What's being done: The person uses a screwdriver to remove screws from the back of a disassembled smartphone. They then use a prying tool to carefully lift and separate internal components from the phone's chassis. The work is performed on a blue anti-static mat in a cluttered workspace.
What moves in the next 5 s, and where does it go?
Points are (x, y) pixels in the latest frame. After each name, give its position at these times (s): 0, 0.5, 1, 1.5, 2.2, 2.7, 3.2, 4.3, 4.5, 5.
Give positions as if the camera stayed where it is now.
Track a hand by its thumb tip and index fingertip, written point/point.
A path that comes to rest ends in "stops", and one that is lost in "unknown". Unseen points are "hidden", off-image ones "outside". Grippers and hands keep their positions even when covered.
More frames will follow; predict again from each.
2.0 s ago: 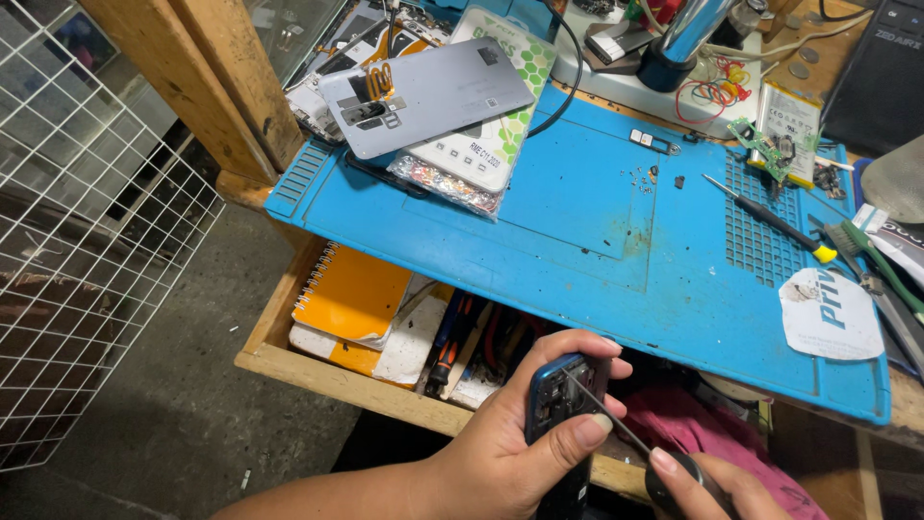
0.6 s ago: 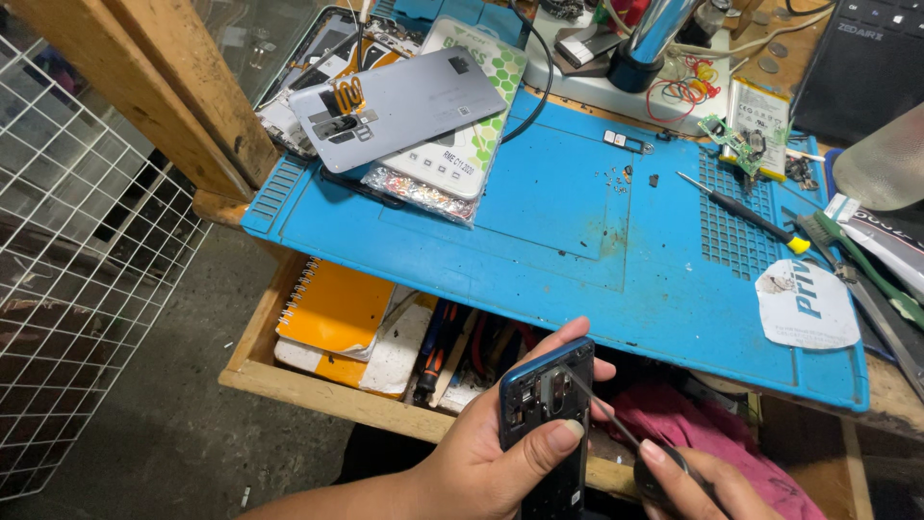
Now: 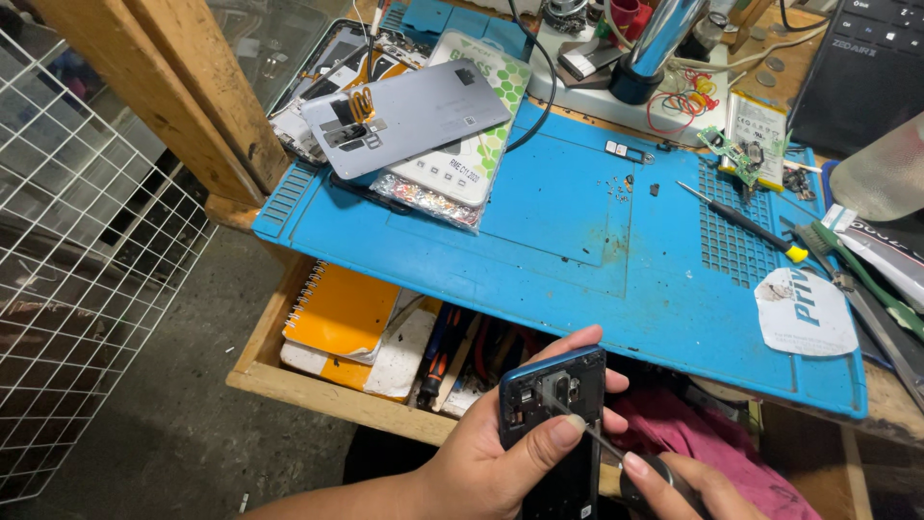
black electric rotary tool: (657, 488) (655, 486) (658, 486) (677, 483) (676, 477) (680, 477) (686, 478) (697, 486) (687, 493) (686, 492)
left hand: (574, 426)/(590, 336) (574, 421)/(598, 343) (574, 425)/(594, 341) (568, 417)/(587, 338) (564, 411)/(586, 335) (572, 423)/(587, 333) (570, 424)/(587, 335) (553, 408)/(576, 327) stops
right hand: (650, 500)/(638, 465) (641, 495)/(639, 462) (648, 498)/(648, 463) (666, 490)/(665, 455) (664, 484)/(666, 449) (667, 483)/(667, 448) (666, 471)/(674, 443) (687, 499)/(687, 461) (688, 511)/(680, 477) (677, 505)/(679, 475)

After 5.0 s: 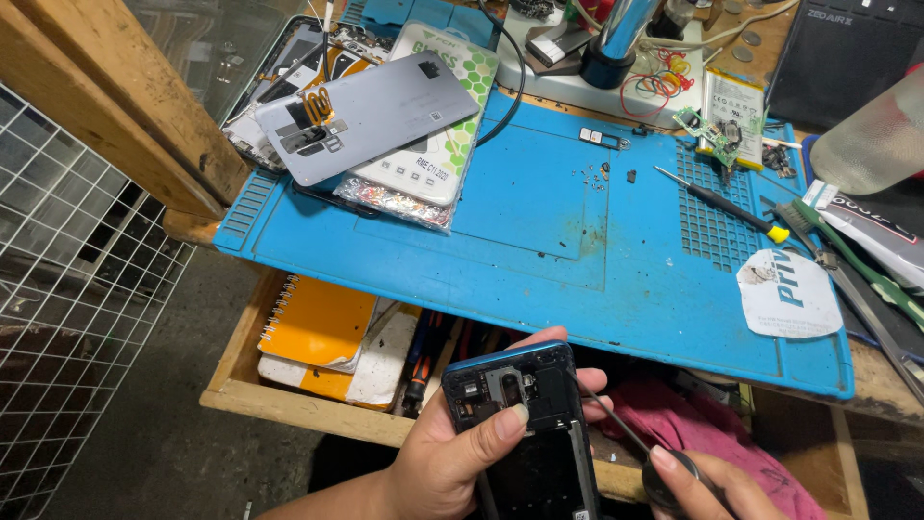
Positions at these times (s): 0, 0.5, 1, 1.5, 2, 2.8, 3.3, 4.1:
opened black smartphone with blue frame: (525, 438) (528, 438) (529, 437) (532, 437) (509, 399) (558, 294) (629, 262) (614, 268)
black electric rotary tool: (673, 481) (667, 480) (665, 477) (664, 476) (802, 479) (687, 437) (791, 371) (699, 460)
left hand: (519, 412)/(556, 331) (519, 415)/(554, 333) (519, 414)/(552, 333) (519, 416)/(549, 334) (460, 339)/(487, 259) (551, 288)/(508, 164) (565, 310)/(574, 183) (770, 254)/(815, 274)
right hand: (664, 494)/(666, 464) (663, 493)/(656, 457) (655, 483)/(655, 449) (654, 480)/(655, 444) (776, 490)/(826, 432) (754, 437)/(656, 364) (817, 312)/(740, 282) (737, 495)/(688, 393)

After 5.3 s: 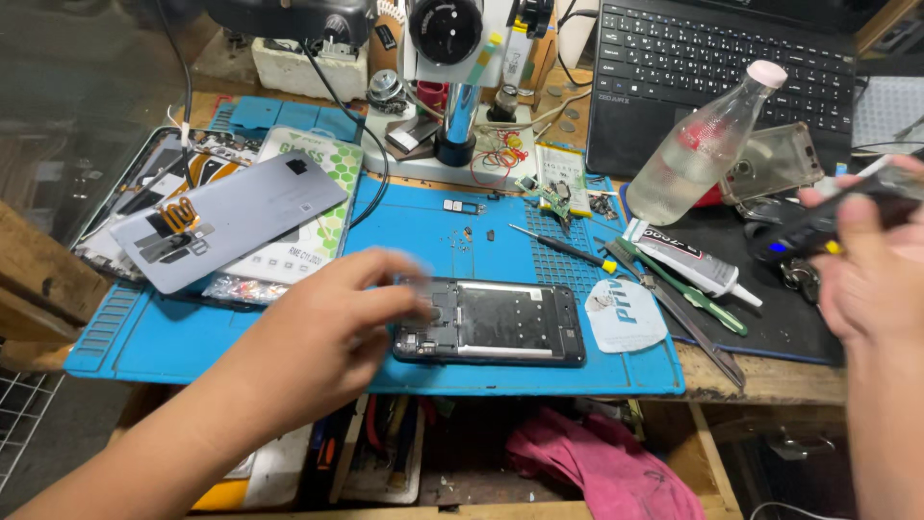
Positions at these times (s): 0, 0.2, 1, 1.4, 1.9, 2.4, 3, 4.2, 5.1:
black electric rotary tool: (830, 224) (775, 207) (633, 214) stops
black precision screwdriver with yellow cap: (566, 248) (566, 248) (566, 248) (570, 245) (613, 230) (520, 320) (502, 285) (487, 268) (490, 274)
left hand: (384, 336)/(399, 326) (392, 355)/(367, 349) (412, 363)/(452, 330) (407, 321)/(410, 297) (424, 356)/(418, 245) (415, 366)/(410, 238) (417, 369)/(408, 244) (470, 300)/(479, 287) (439, 317)/(452, 315)
right hand: (849, 204)/(876, 180) (779, 199)/(815, 173) (788, 277)/(784, 254) (604, 267)/(601, 244) (645, 222)/(649, 192) (539, 329)/(553, 272) (499, 314)/(526, 245) (494, 279)/(480, 250) (490, 297)/(488, 242)

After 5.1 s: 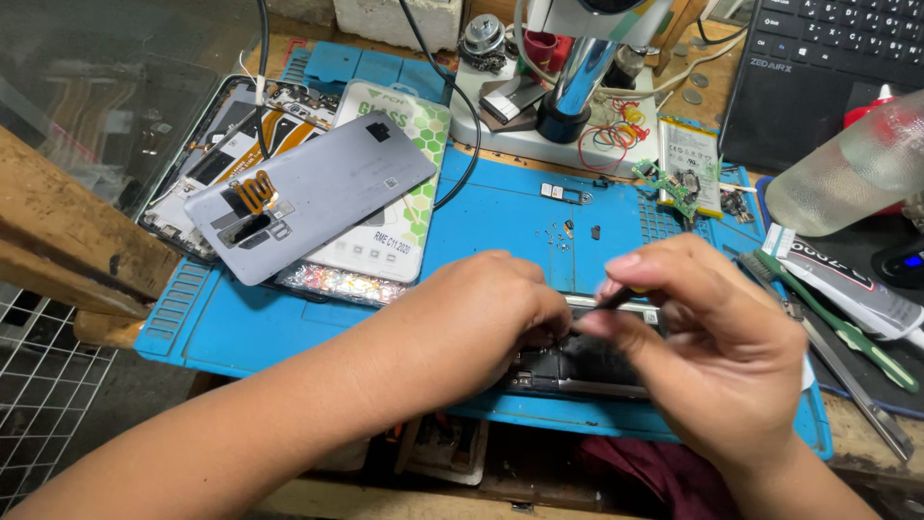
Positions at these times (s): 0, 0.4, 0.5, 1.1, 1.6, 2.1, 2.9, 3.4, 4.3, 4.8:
black precision screwdriver with yellow cap: (609, 300) (595, 302) (594, 310) (595, 311) (623, 307) (635, 306) (631, 312) (630, 310) (636, 316) (637, 314)
silver phone back cover: (310, 196) (310, 196) (310, 196) (310, 196) (310, 196) (310, 196) (302, 179) (310, 179) stops
white and green screen protector package: (381, 209) (381, 209) (381, 209) (381, 209) (381, 209) (381, 209) (371, 109) (371, 97) stops
left hand: (529, 340)/(544, 338) (496, 316)/(531, 306) (484, 305)/(521, 296) (470, 276)/(504, 261) (503, 242)/(561, 227) (525, 249)/(584, 243) (487, 231)/(541, 223) (535, 192)/(579, 179) (535, 206)/(535, 186) (536, 203)/(519, 183)
right hand: (605, 329)/(615, 262) (602, 322)/(609, 264) (613, 326)/(615, 271) (619, 325)/(622, 261) (653, 319)/(663, 269) (668, 323)/(687, 265) (665, 326)/(681, 266) (661, 326)/(680, 266) (668, 328)/(691, 271) (668, 326)/(692, 261)

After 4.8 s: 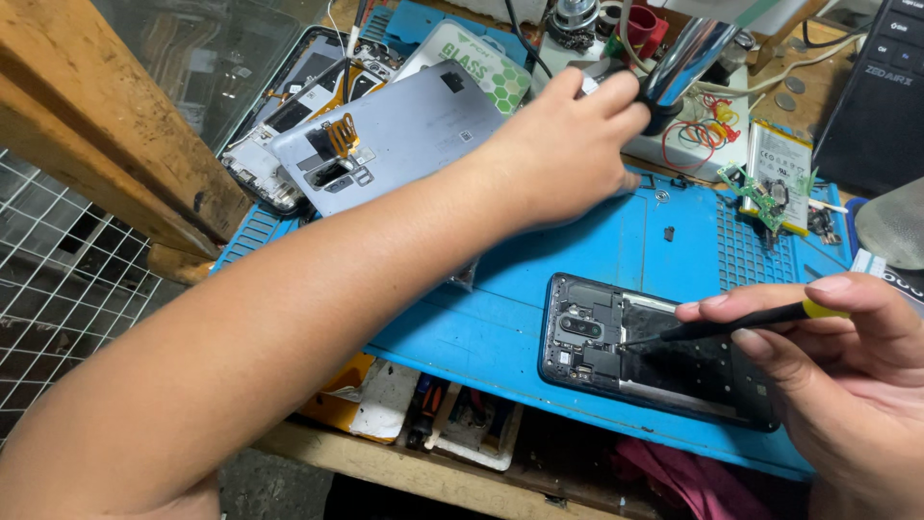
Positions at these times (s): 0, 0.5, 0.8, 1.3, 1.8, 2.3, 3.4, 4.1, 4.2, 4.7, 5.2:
black precision screwdriver with yellow cap: (729, 324) (731, 324) (729, 321) (725, 323) (710, 317) (706, 303) (706, 303) (673, 333) (666, 332) (632, 323) (657, 315)
left hand: (620, 195)/(603, 172) (591, 221)/(604, 207) (591, 163)/(585, 152) (645, 220)/(639, 209) (638, 284)/(639, 259) (557, 320)/(598, 310) (636, 248)/(624, 235) (570, 329)/(602, 267) (586, 336)/(608, 283) (639, 358)/(635, 310) (637, 347)/(643, 307)
right hand: (760, 341)/(810, 275) (761, 341)/(814, 278) (759, 342)/(813, 278) (752, 342)/(803, 283) (727, 325)/(759, 269) (679, 332)/(761, 234) (677, 332)/(766, 233) (646, 348)/(679, 293) (650, 346)/(664, 311) (663, 319)/(673, 270) (672, 337)/(684, 289)

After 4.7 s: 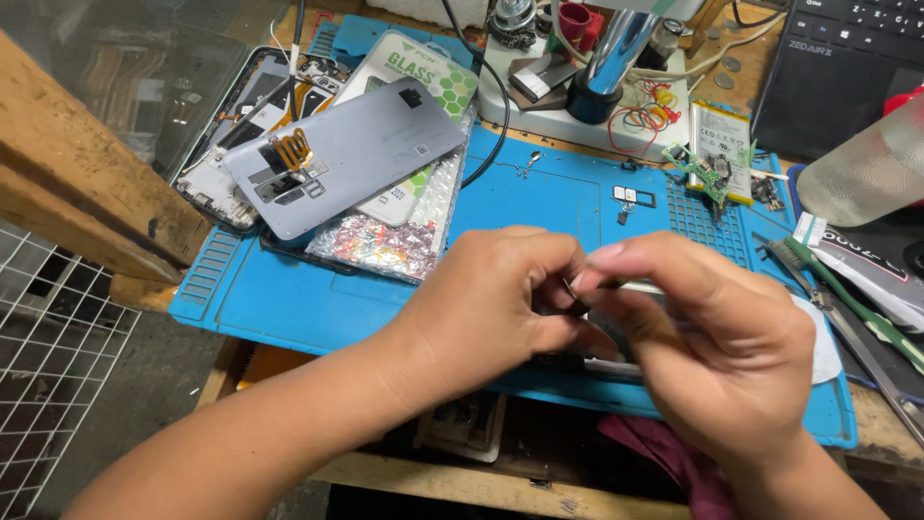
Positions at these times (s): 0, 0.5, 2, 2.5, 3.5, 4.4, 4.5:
opened black smartphone with blue frame: (609, 335) (613, 325) (622, 334) (622, 334) (576, 320) (561, 298) (582, 331)
black precision screwdriver with yellow cap: (577, 305) (603, 295) (822, 232) (623, 306) (558, 329) (597, 319) (567, 299)
left hand: (594, 338)/(588, 292) (587, 327)/(591, 288) (586, 198)/(587, 197) (552, 269)/(579, 217) (495, 330)/(524, 205) (549, 344)/(567, 224) (534, 336)/(561, 236)
right hand: (607, 298)/(608, 250) (620, 315)/(624, 267) (752, 253)/(889, 182) (601, 337)/(655, 242) (554, 351)/(575, 286) (570, 325)/(569, 280) (576, 330)/(572, 262)

